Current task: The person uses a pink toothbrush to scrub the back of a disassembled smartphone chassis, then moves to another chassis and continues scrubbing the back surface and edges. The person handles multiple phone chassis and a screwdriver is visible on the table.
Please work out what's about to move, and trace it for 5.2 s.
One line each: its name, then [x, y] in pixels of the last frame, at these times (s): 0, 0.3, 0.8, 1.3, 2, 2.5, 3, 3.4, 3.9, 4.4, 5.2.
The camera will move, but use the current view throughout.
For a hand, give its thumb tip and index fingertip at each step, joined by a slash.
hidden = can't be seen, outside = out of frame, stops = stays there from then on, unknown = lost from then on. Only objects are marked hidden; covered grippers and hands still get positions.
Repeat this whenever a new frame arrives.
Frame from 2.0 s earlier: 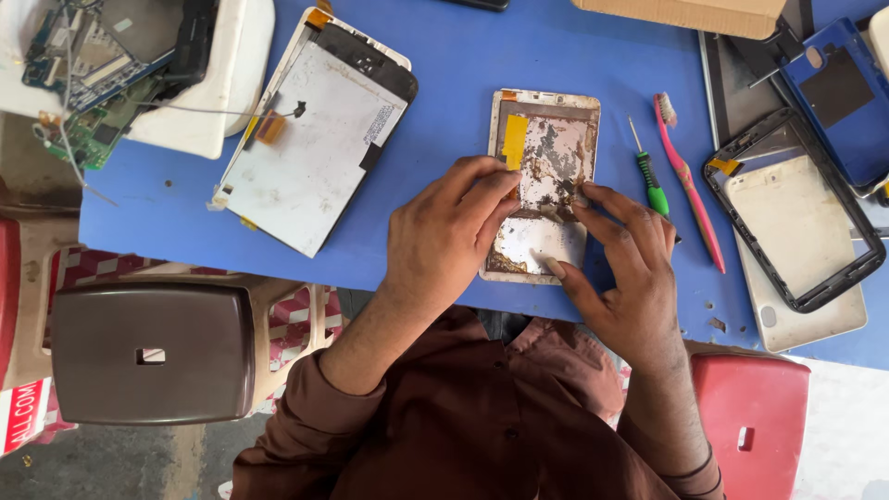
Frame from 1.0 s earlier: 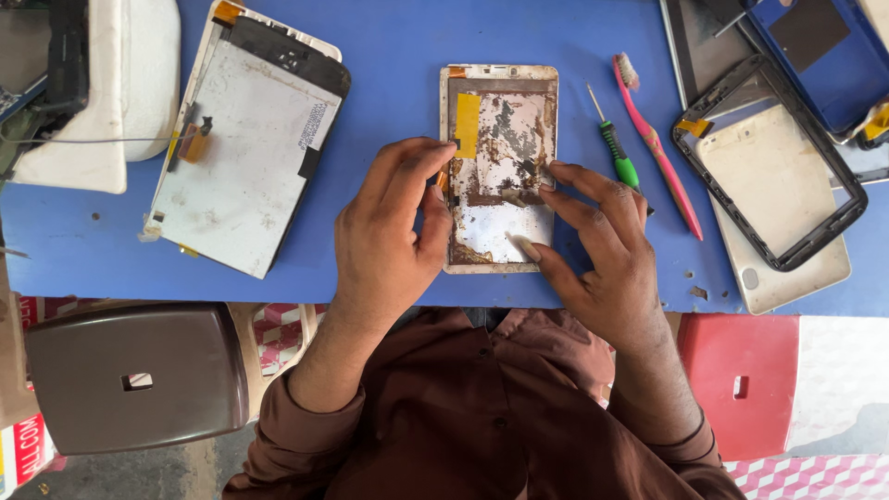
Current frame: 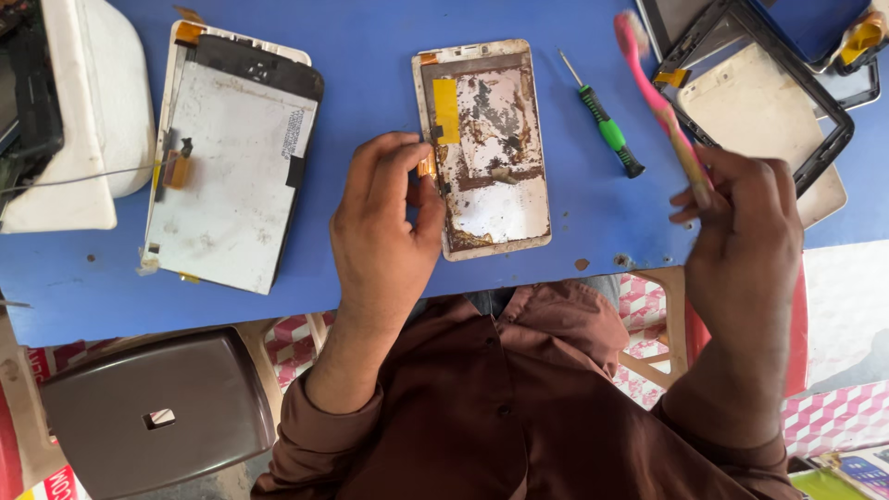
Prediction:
pink toothbrush: [668, 122] [560, 206] [509, 237] [506, 240] [497, 203] [464, 142] [558, 128] [602, 131] [570, 109] [537, 135] [497, 111]
white-backed phone display panel with black bezel: [233, 164] [233, 164] [233, 164] [233, 164] [233, 164] [233, 164] [233, 164] [233, 164] [233, 164] [215, 190] [449, 290]
left hand: [426, 177]/[421, 149] [433, 188]/[414, 154] [455, 216]/[412, 157] [459, 222]/[409, 163] [453, 224]/[408, 144] [451, 221]/[419, 171] [454, 227]/[417, 179] [455, 223]/[404, 167] [284, 272]/[218, 253] [229, 290]/[194, 270] [393, 437]/[361, 437]
right hand: [723, 203]/[698, 164] [630, 269]/[588, 222] [547, 281]/[521, 232] [537, 286]/[514, 236] [536, 250]/[511, 209] [497, 193]/[473, 154] [568, 172]/[560, 138] [604, 186]/[616, 160] [578, 158]/[575, 139] [558, 176]/[555, 153] [501, 171]/[506, 133]

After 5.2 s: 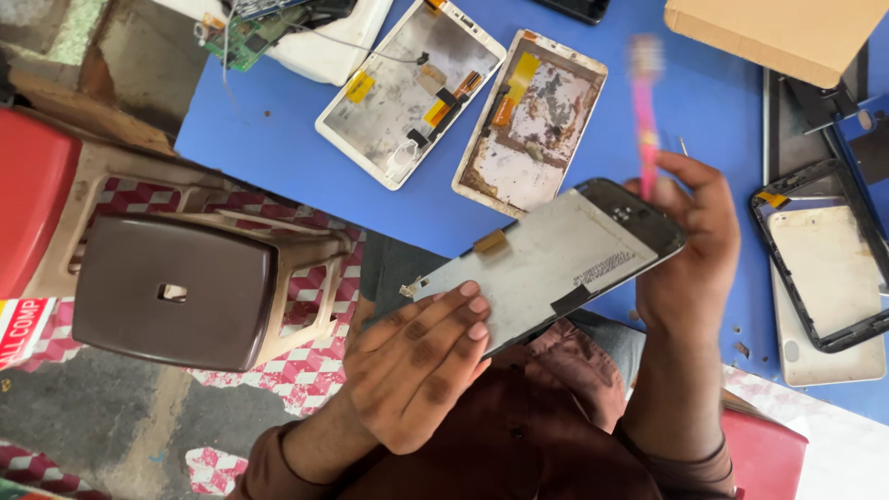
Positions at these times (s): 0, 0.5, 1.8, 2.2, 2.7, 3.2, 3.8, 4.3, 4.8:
pink toothbrush: [647, 146] [719, 232] [653, 216] [685, 204] [653, 192] [646, 198] [701, 197] [713, 308] [788, 416]
white-backed phone display panel with black bezel: [545, 267] [600, 254] [634, 212] [627, 201] [626, 202] [626, 205] [626, 215] [596, 265] [648, 313]
left hand: [491, 338]/[480, 318] [601, 336]/[609, 305] [621, 281]/[612, 222] [617, 253]/[612, 187] [617, 255]/[606, 201] [619, 256]/[606, 202] [602, 243]/[609, 204] [588, 304]/[585, 248] [616, 360]/[697, 304]
right hand: [640, 187]/[656, 161] [671, 268]/[685, 242] [670, 243]/[666, 215] [699, 232]/[686, 203] [667, 224]/[661, 188] [657, 226]/[652, 194] [706, 222]/[709, 202] [715, 333]/[722, 308] [790, 449]/[810, 428]

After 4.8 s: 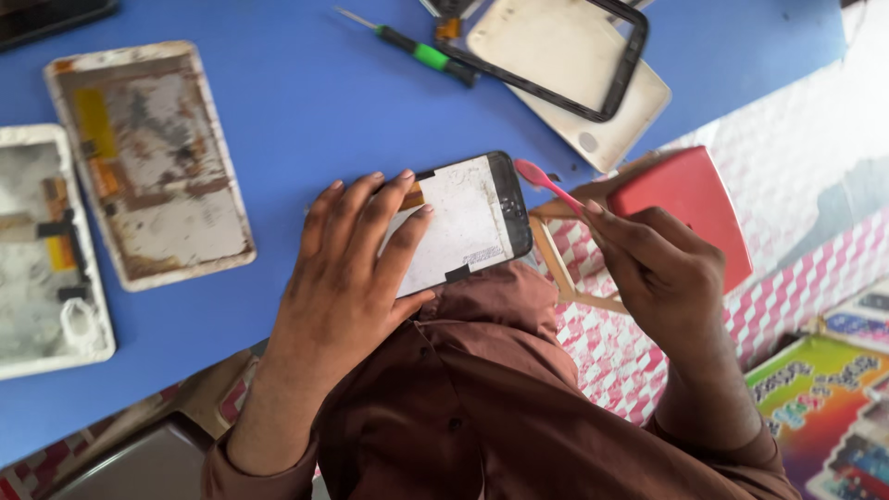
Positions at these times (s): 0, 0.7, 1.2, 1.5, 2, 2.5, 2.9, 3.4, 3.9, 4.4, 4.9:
pink toothbrush: [581, 208] [586, 226] [580, 238] [573, 241] [622, 237] [641, 241] [623, 124] [626, 69] [657, 105] [609, 226] [600, 213]
white-backed phone display panel with black bezel: [428, 229] [476, 221] [478, 215] [477, 218] [496, 214] [498, 224] [500, 228] [509, 219] [505, 204] stops
black touchscreen frame: [542, 39] [542, 39] [542, 39] [542, 39] [542, 39] [542, 39] [542, 39] [531, 34] [532, 22] stops
off-white back cover: [569, 72] [569, 72] [569, 72] [569, 72] [569, 72] [569, 72] [569, 72] [570, 17] [570, 7] stops
left hand: [433, 299]/[422, 209] [474, 288]/[491, 208] [477, 281]/[493, 203] [473, 285]/[491, 204] [494, 269]/[513, 200] [496, 282]/[520, 206] [499, 293]/[521, 213] [506, 283]/[521, 203] [514, 275]/[520, 190] stops
right hand: [604, 231]/[597, 205] [606, 264]/[597, 232] [592, 268]/[584, 234] [591, 276]/[579, 248] [628, 255]/[626, 236] [637, 240]/[651, 228] [599, 137]/[628, 114] [611, 89]/[640, 79] [657, 119]/[670, 90] [622, 254]/[613, 219] [608, 239]/[600, 212]

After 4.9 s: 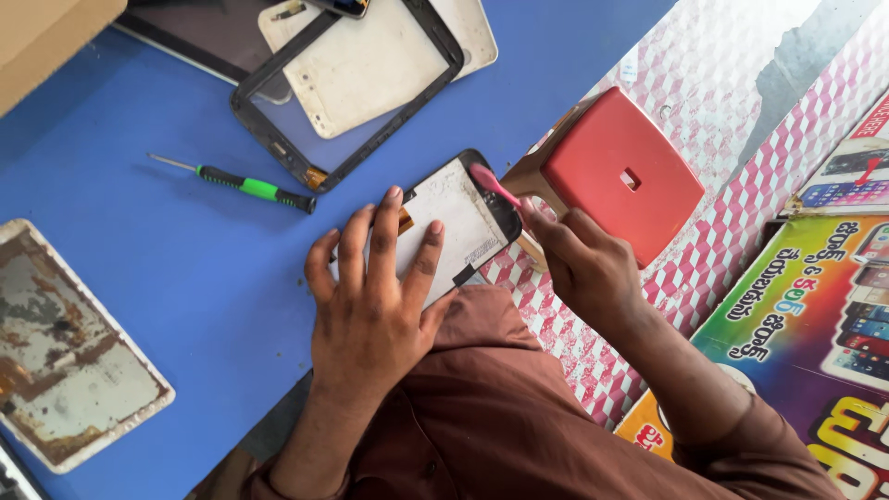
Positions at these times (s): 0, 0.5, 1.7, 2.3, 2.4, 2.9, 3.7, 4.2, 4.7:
pink toothbrush: [526, 211] [546, 248] [562, 226] [599, 198] [579, 220] [536, 235] [535, 248] [532, 243] [559, 264]
left hand: [452, 297]/[435, 223] [444, 279]/[432, 217] [440, 273]/[433, 224] [443, 274]/[437, 222] [443, 276]/[435, 224] [444, 280]/[433, 225] [439, 268]/[438, 232] stops
right hand: [543, 233]/[525, 211] [568, 265]/[552, 252] [568, 227]/[557, 226] [607, 203]/[589, 197] [591, 221]/[583, 223] [554, 239]/[540, 236] [541, 263]/[532, 244] [537, 253]/[530, 235] [555, 261]/[550, 255]

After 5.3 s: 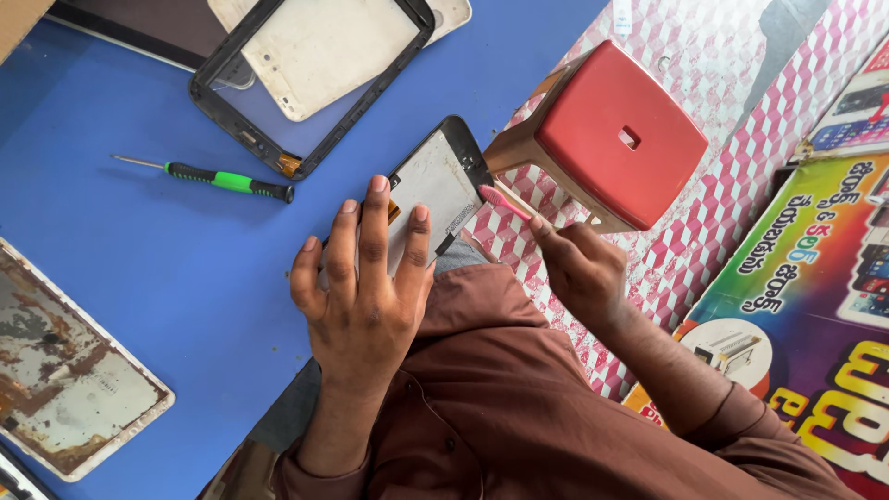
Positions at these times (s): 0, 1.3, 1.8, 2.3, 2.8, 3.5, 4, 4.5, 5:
pink toothbrush: [536, 222] [511, 171] [518, 189] [540, 211] [558, 202] [520, 177] [574, 143] [513, 192] [518, 154]
left hand: [421, 237]/[419, 206] [434, 244]/[421, 202] [435, 241]/[424, 199] [439, 241]/[428, 198] [436, 242]/[424, 196] [436, 245]/[427, 195] [443, 254]/[426, 199] stops
right hand: [546, 233]/[535, 219] [514, 182]/[507, 171] [521, 192]/[511, 185] [550, 218]/[535, 202] [574, 216]/[558, 196] [540, 191]/[519, 175] [572, 162]/[564, 145] [529, 211]/[512, 188] [533, 173]/[513, 151]

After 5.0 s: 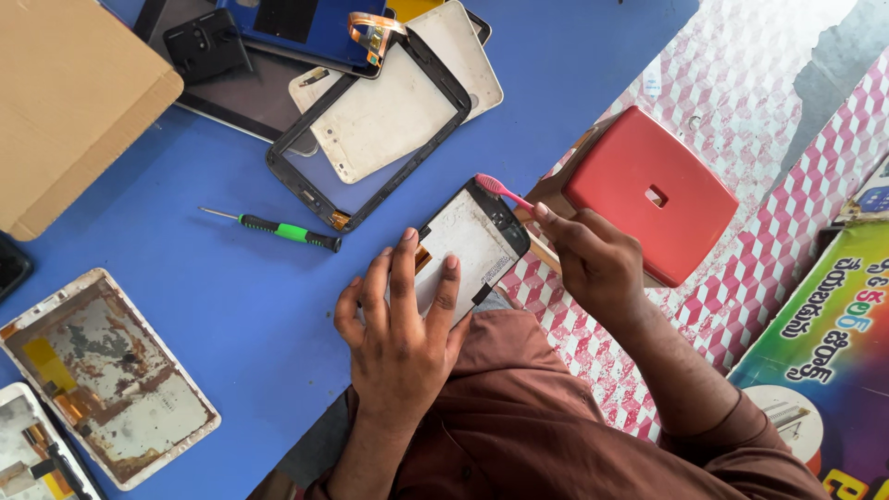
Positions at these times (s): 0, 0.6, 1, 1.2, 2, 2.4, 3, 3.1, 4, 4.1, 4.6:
pink toothbrush: [538, 211] [536, 220] [551, 198] [542, 221] [588, 239] [567, 233] [578, 238] [585, 237] [552, 263] [560, 260] [573, 238]
left hand: [464, 304]/[452, 258] [469, 305]/[455, 257] [473, 312]/[452, 255] [473, 310]/[453, 254] [471, 299]/[454, 247] [466, 302]/[455, 250] [460, 288]/[454, 249] [454, 282]/[453, 250] [432, 270]/[441, 250] [424, 270]/[441, 251] [434, 272]/[438, 248]
right hand: [553, 228]/[532, 209] [552, 238]/[532, 221] [570, 211]/[552, 200] [560, 247]/[538, 226] [616, 253]/[599, 244] [585, 240]/[570, 236] [592, 247]/[575, 238] [601, 245]/[580, 242] [559, 273]/[548, 259] [571, 269]/[557, 259] [579, 245]/[570, 238]

